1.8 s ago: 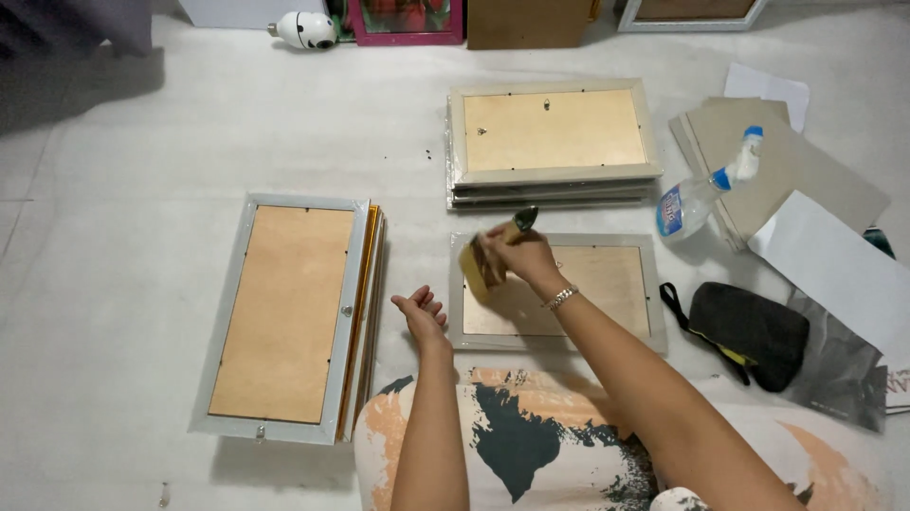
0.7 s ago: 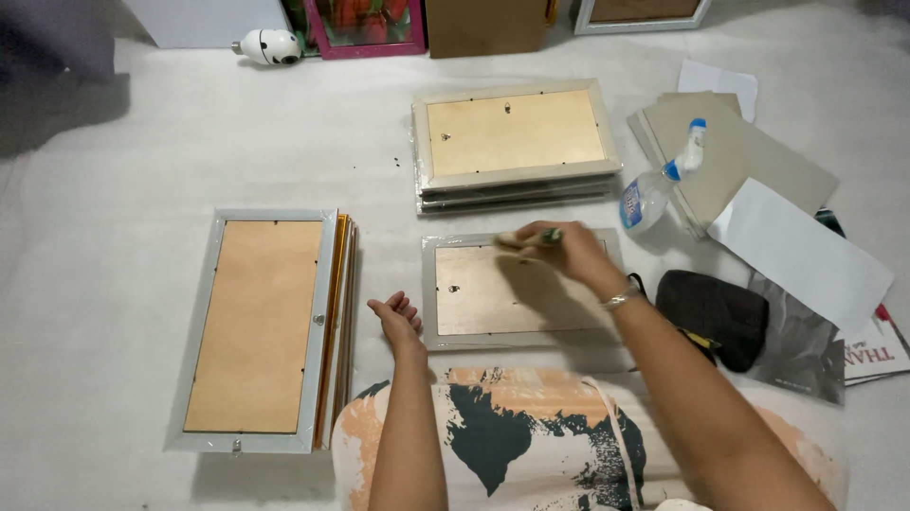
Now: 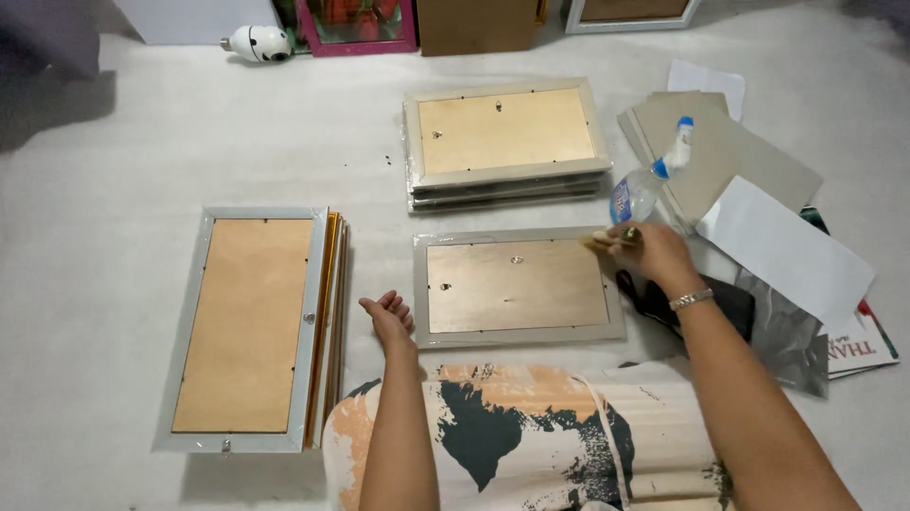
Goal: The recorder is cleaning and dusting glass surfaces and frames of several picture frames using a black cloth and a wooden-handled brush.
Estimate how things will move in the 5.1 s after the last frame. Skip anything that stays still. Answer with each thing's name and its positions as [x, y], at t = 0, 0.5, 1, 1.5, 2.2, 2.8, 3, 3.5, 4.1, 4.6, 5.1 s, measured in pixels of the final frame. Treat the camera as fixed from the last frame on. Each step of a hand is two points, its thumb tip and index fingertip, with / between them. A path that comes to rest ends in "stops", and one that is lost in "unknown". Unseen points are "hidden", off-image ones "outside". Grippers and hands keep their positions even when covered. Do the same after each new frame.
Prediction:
wide wooden-handled brush with green tip: [609, 243] [615, 240] [564, 257] [513, 281] [485, 265] [458, 221] [448, 256] [434, 218] [657, 244] [465, 281] [538, 281]
right hand: [609, 254]/[612, 237] [605, 236]/[611, 224] [558, 250]/[554, 241] [505, 278]/[501, 268] [477, 261]/[474, 251] [449, 235]/[451, 225] [436, 257]/[444, 252] [418, 218]/[425, 207] [649, 238]/[655, 239] [454, 284]/[457, 270] [533, 277]/[534, 269]

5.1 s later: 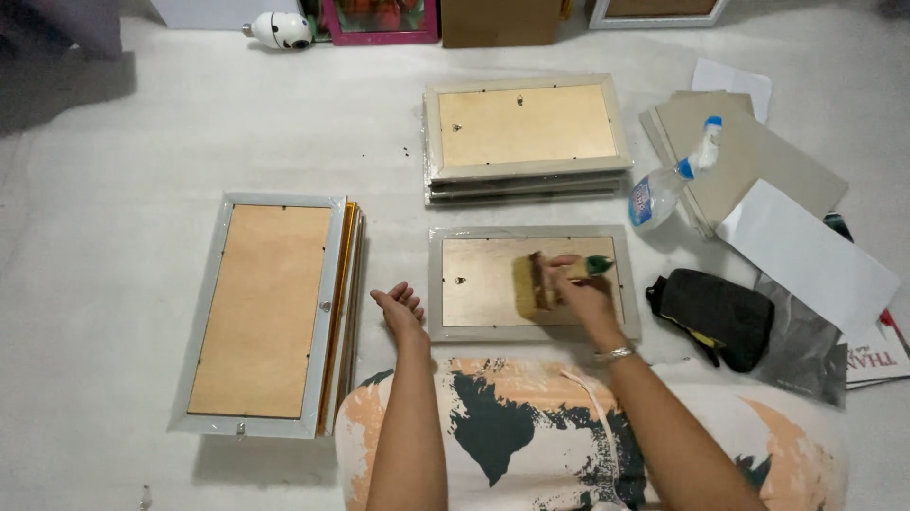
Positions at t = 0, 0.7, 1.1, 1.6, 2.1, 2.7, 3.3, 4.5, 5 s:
wide wooden-handled brush with green tip: [552, 280] [486, 304] [491, 311] [627, 299] [600, 246] [550, 253] [500, 263] [460, 241] [658, 236]
left hand: [369, 291]/[405, 284] [371, 290]/[405, 284] [367, 291]/[402, 284] [368, 291]/[403, 284] [370, 291]/[405, 284] [367, 288]/[403, 280] [369, 287]/[405, 279] [370, 283]/[405, 277] [407, 234]/[412, 233]
right hand: [548, 275]/[549, 267] [473, 315]/[474, 303] [482, 316]/[481, 303] [625, 298]/[624, 278] [592, 245]/[599, 231] [546, 250]/[546, 233] [492, 257]/[496, 247] [446, 241]/[451, 227] [653, 243]/[656, 231]

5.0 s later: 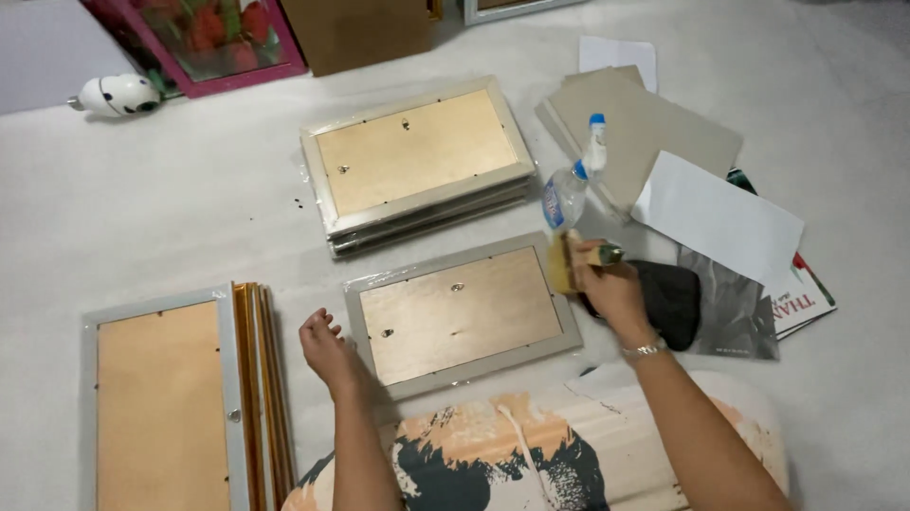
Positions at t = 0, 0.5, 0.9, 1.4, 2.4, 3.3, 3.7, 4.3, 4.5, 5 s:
wide wooden-handled brush with green tip: [579, 260] [435, 324] [440, 309] [544, 284] [564, 265] [368, 305] [491, 315] [397, 395] [426, 388] [613, 270]
left hand: [315, 318]/[323, 312] [293, 319]/[304, 310] [282, 333]/[296, 320] [309, 309]/[322, 302] [312, 320]/[329, 314] [294, 334]/[316, 325] [308, 342]/[326, 338] [330, 365]/[343, 358] [325, 367]/[338, 359] [333, 359]/[340, 356]
right hand: [575, 270]/[576, 253] [443, 336]/[434, 321] [449, 327]/[440, 306] [545, 303]/[546, 280] [567, 267]/[566, 269] [368, 321]/[369, 315] [486, 316]/[495, 302] [394, 404]/[398, 402] [426, 396]/[435, 399] [604, 277]/[609, 265]

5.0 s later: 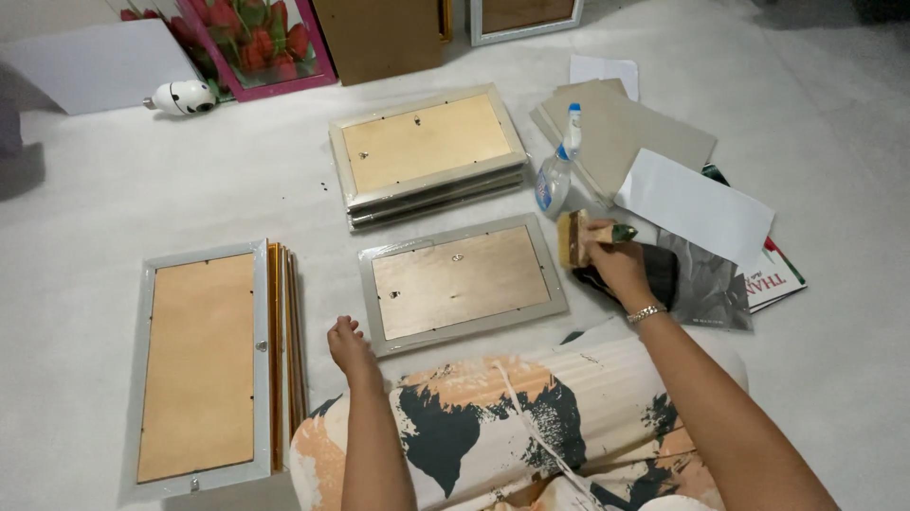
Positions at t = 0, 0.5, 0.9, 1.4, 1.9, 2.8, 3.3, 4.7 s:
wide wooden-handled brush with green tip: [589, 237] [596, 212] [595, 238] stops
left hand: [342, 317]/[348, 318] [364, 305]/[337, 311] [373, 308]/[334, 314] [391, 307]/[333, 313] [390, 305]/[333, 308] [384, 301]/[362, 299] [380, 299]/[365, 301] [447, 344]/[441, 328]
right hand: [580, 242]/[586, 235] [599, 235]/[588, 220] [595, 259]/[584, 253] [575, 262]/[575, 257] [553, 274]/[552, 263] [543, 267]/[556, 265] [511, 291]/[513, 289] [520, 304]/[521, 297]

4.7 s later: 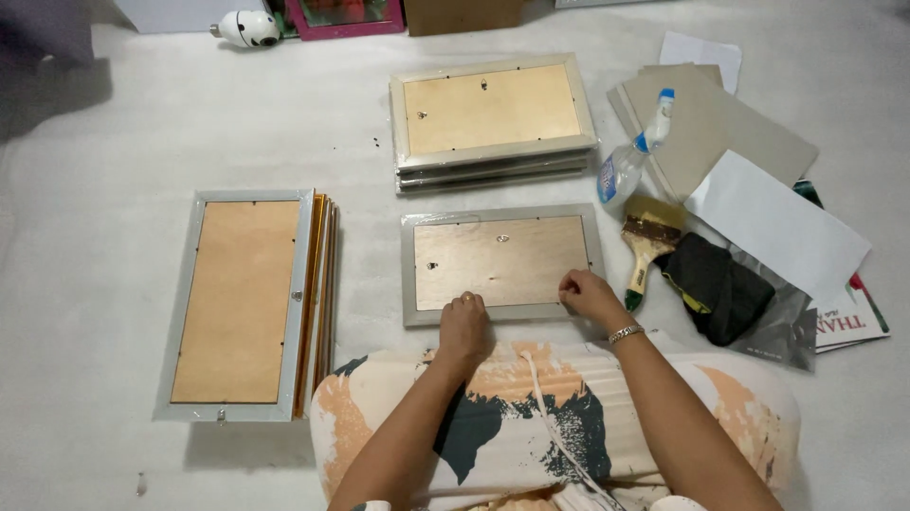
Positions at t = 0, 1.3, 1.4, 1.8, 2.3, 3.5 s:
left hand: [478, 323]/[474, 307] [471, 293]/[426, 256] [471, 295]/[426, 257] [469, 295]/[426, 256] [468, 293]/[425, 254] [440, 269]/[428, 271]
right hand: [560, 297]/[562, 290] [539, 220]/[542, 200] [537, 218]/[537, 205] [515, 216]/[521, 205] [457, 222]/[465, 214] [548, 273]/[542, 272]

